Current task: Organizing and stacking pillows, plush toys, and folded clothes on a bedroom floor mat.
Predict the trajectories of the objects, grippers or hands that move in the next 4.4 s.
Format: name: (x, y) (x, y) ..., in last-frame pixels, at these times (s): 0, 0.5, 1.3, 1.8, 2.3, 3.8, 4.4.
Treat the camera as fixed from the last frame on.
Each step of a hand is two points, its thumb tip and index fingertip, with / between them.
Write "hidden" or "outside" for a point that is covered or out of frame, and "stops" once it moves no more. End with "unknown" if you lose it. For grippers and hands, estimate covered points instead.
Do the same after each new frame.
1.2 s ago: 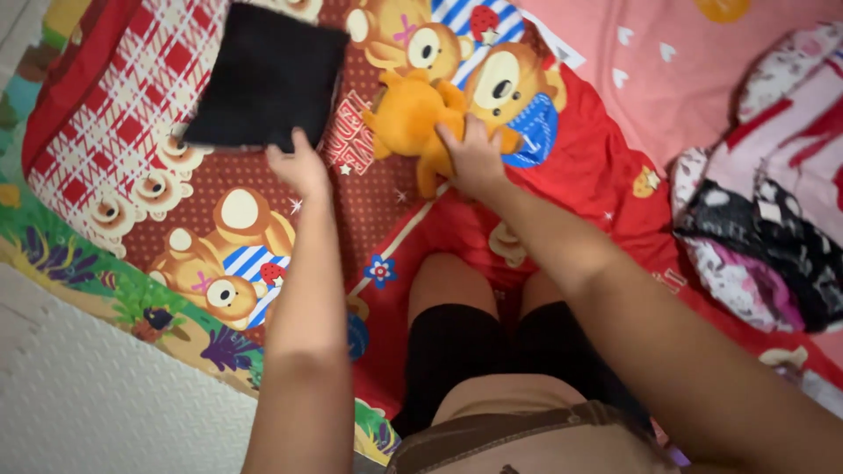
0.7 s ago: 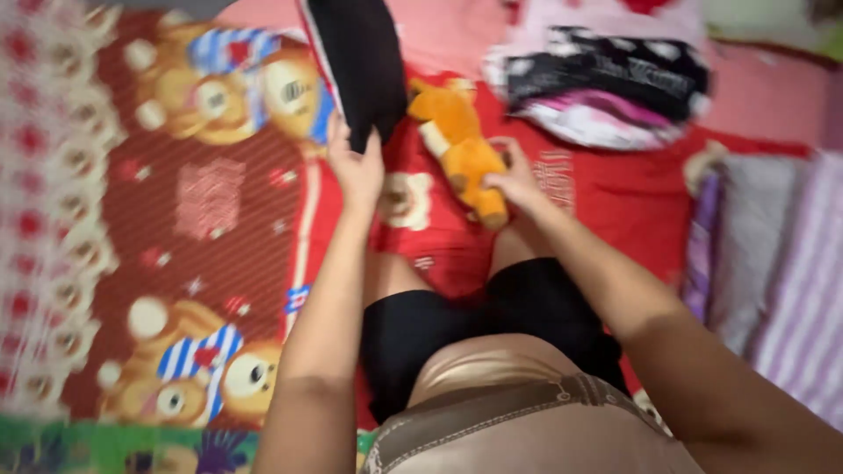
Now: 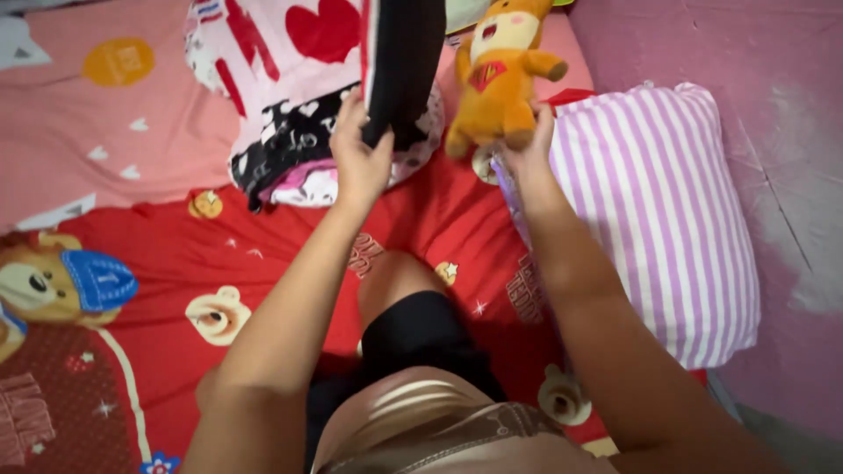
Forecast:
small red and black Jollibee pillow: (400, 63) (519, 101) (471, 79) (471, 79) (471, 79) (471, 79) hidden
orange plush toy: (501, 76) (536, 35) (488, 115) (488, 115) (488, 115) hidden hidden
left hand: (386, 127)/(383, 99) (461, 144)/(477, 128) (332, 271)/(297, 228) (250, 387)/(163, 382) outside unknown
right hand: (534, 100)/(514, 88) (581, 63)/(559, 63) (363, 211)/(355, 203) (248, 315)/(238, 314) (172, 471)/(163, 471) unknown

